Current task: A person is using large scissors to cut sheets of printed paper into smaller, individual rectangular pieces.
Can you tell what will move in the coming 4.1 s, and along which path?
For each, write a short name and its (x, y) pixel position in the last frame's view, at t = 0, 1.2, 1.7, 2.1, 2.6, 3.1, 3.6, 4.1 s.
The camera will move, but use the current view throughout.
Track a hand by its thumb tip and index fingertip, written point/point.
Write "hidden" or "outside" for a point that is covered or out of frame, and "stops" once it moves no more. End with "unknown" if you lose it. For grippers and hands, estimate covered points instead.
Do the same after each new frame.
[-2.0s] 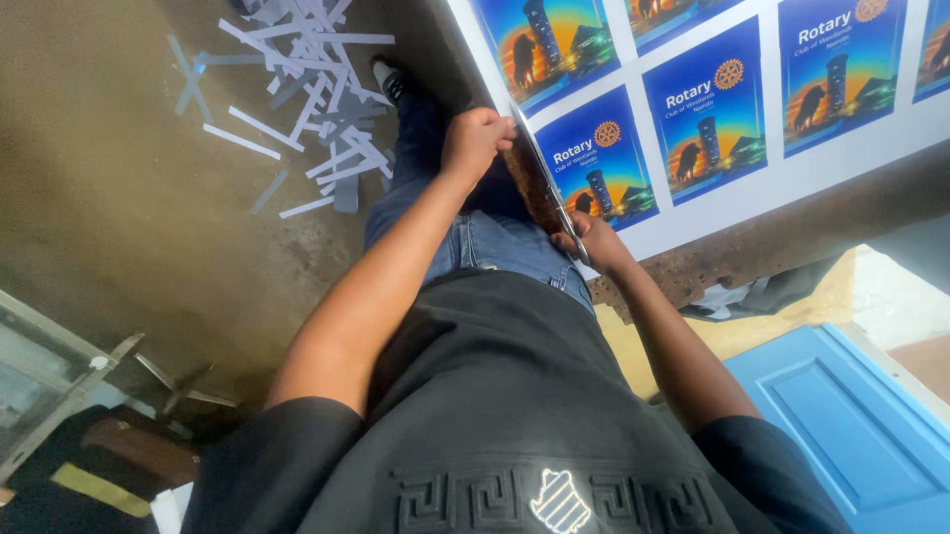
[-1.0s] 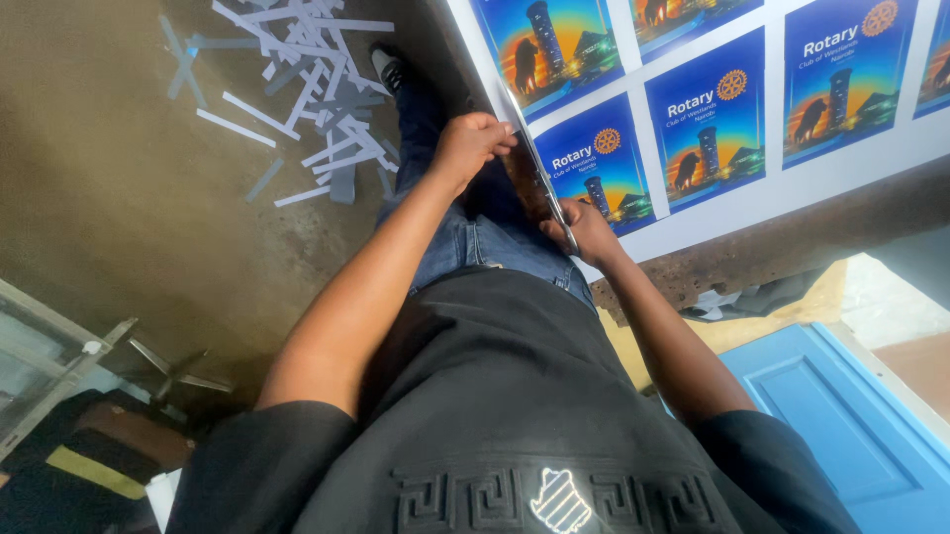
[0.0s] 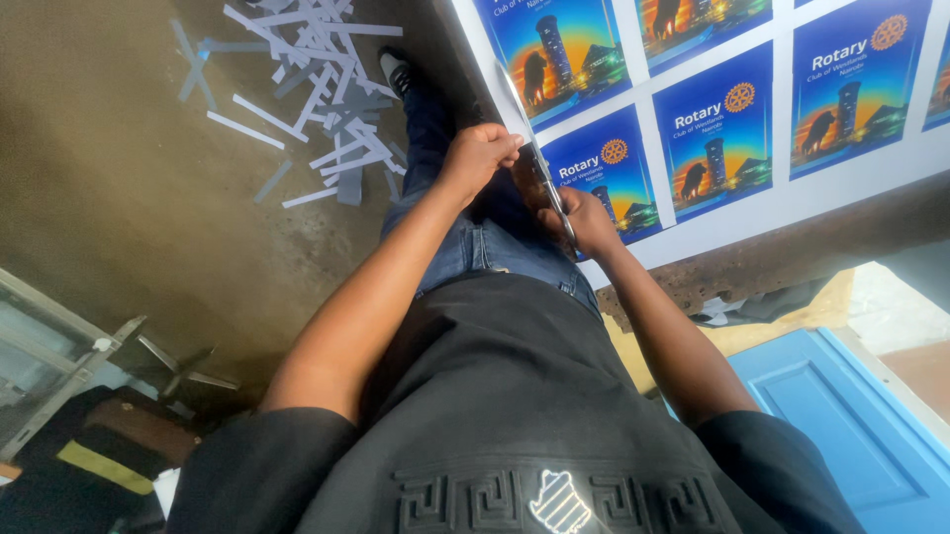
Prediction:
large metal scissors: (543, 172) (527, 129) (522, 124) (520, 116) (512, 90) stops
white paper strip: (490, 71) (488, 62) (485, 63) (486, 62) (483, 59) (481, 58) (480, 55) (475, 49)
right hand: (538, 217)/(548, 214) (520, 172)/(530, 169) (511, 166)/(524, 161) (509, 154)/(523, 148) (507, 134)/(512, 125) (506, 127)/(511, 118) (503, 124)/(509, 114) (501, 119)/(510, 112)

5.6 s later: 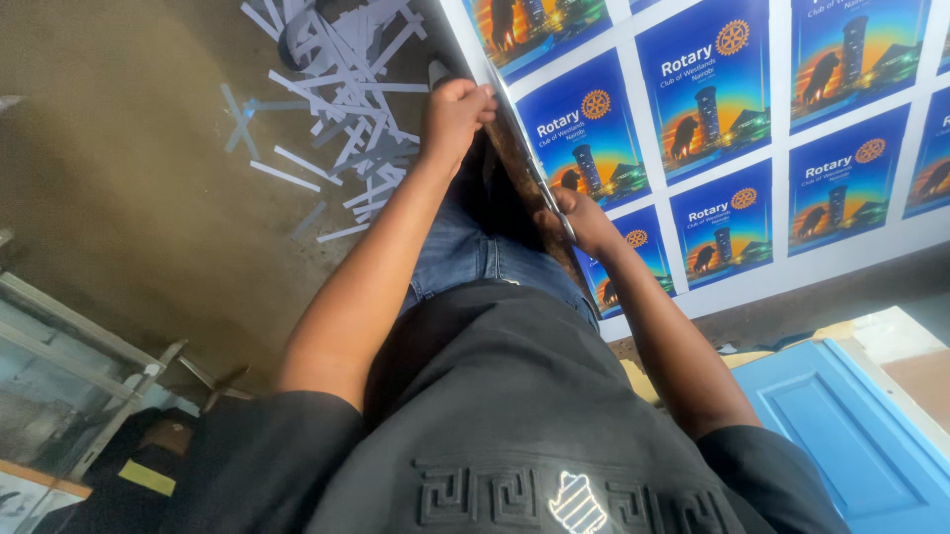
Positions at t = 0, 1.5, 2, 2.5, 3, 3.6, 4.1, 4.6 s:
large metal scissors: (540, 178) (531, 156) (523, 139) (517, 125) (513, 116) (505, 97) (495, 76) (488, 53)
white paper strip: (465, 36) (462, 35) (461, 32) (461, 28) (460, 26) (458, 22) (455, 21) (451, 9)
right hand: (538, 215)/(544, 216) (527, 193)/(542, 197) (518, 173)/(531, 177) (512, 155)/(522, 156) (505, 151)/(518, 149) (494, 135)/(507, 132) (481, 111)/(493, 107) (472, 94)/(485, 84)

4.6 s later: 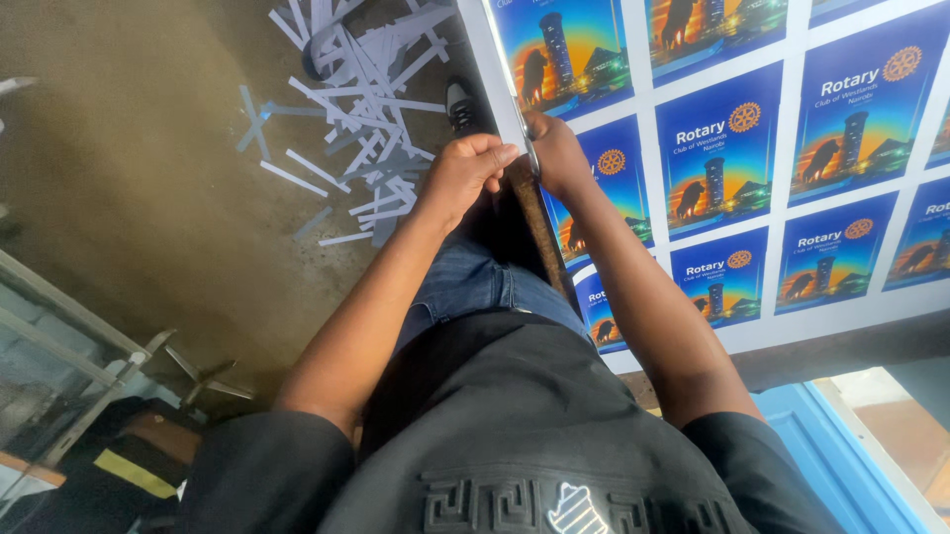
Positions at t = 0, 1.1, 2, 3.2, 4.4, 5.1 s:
large metal scissors: (518, 111) (515, 113) (662, 281) (648, 395) (665, 361) (665, 364)
white paper strip: (488, 71) (427, 67) hidden hidden hidden hidden
left hand: (517, 148)/(510, 158) (469, 147)/(471, 157) (567, 264)/(559, 252) (597, 325)/(589, 312) (601, 340)/(594, 339) (601, 343)/(594, 341)
right hand: (499, 148)/(512, 137) (515, 159)/(519, 153) (640, 327)/(650, 334) (627, 428)/(628, 429) (662, 401)/(664, 390) (660, 401)/(664, 395)

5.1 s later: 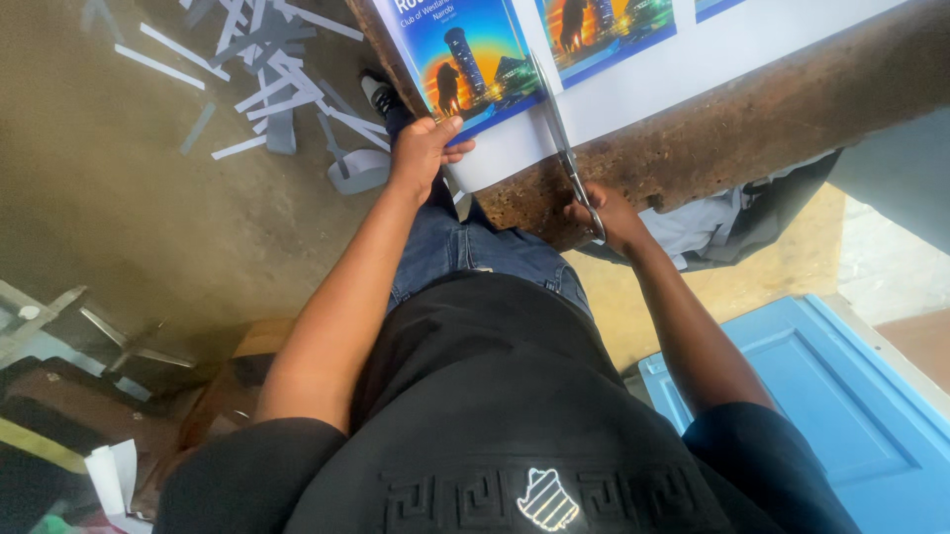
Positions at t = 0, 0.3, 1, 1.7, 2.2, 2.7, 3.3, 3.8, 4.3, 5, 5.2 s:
large metal scissors: (566, 153) (566, 152) (563, 154) (559, 141) (557, 140) (552, 121) (544, 103) (537, 89) (533, 77) (528, 67) (525, 58)
right hand: (564, 210)/(572, 206) (562, 208)/(572, 208) (559, 211)/(575, 214) (555, 192)/(569, 191) (555, 190)/(569, 193) (548, 168)/(565, 175) (538, 147)/(555, 154) (536, 140)/(548, 146) (531, 128)/(539, 134) (530, 120)/(532, 122) (525, 104)/(525, 106)

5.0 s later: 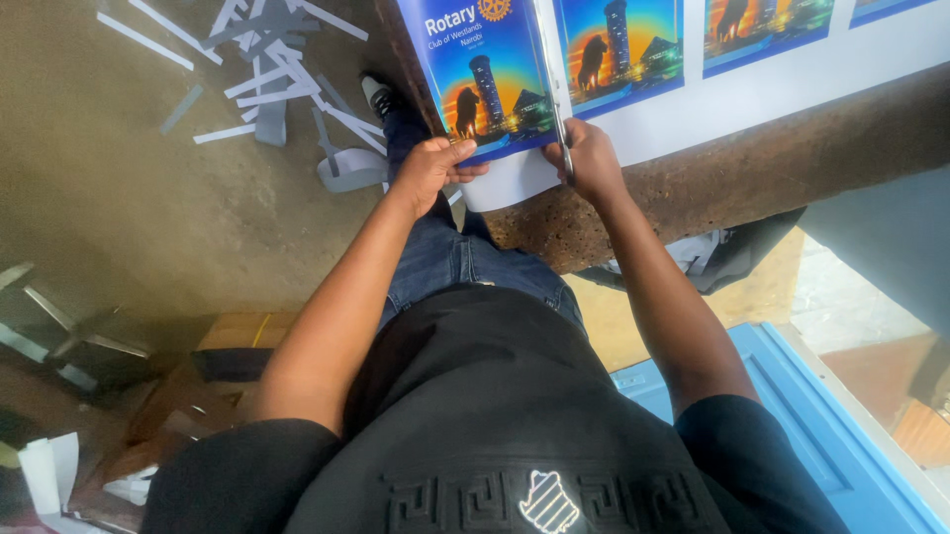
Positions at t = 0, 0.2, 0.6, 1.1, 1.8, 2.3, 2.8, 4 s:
large metal scissors: (554, 101) (552, 92) (550, 81) (548, 75) (545, 67) (547, 53) (551, 43) (544, 64)
blue Rotary printed card: (481, 71) (481, 71) (482, 70) (481, 70) (483, 70) (468, 54) outside outside
left hand: (477, 140)/(470, 148) (476, 141)/(470, 148) (476, 141)/(470, 148) (474, 143)/(470, 147) (474, 146)/(473, 151) (452, 147)/(442, 153) (348, 53)/(340, 67) outside
right hand: (549, 150)/(551, 152) (546, 135)/(547, 137) (547, 126)/(547, 131) (559, 123)/(559, 132) (542, 117)/(556, 129) (523, 114)/(542, 124) (536, 118)/(555, 126) (533, 119)/(545, 121)

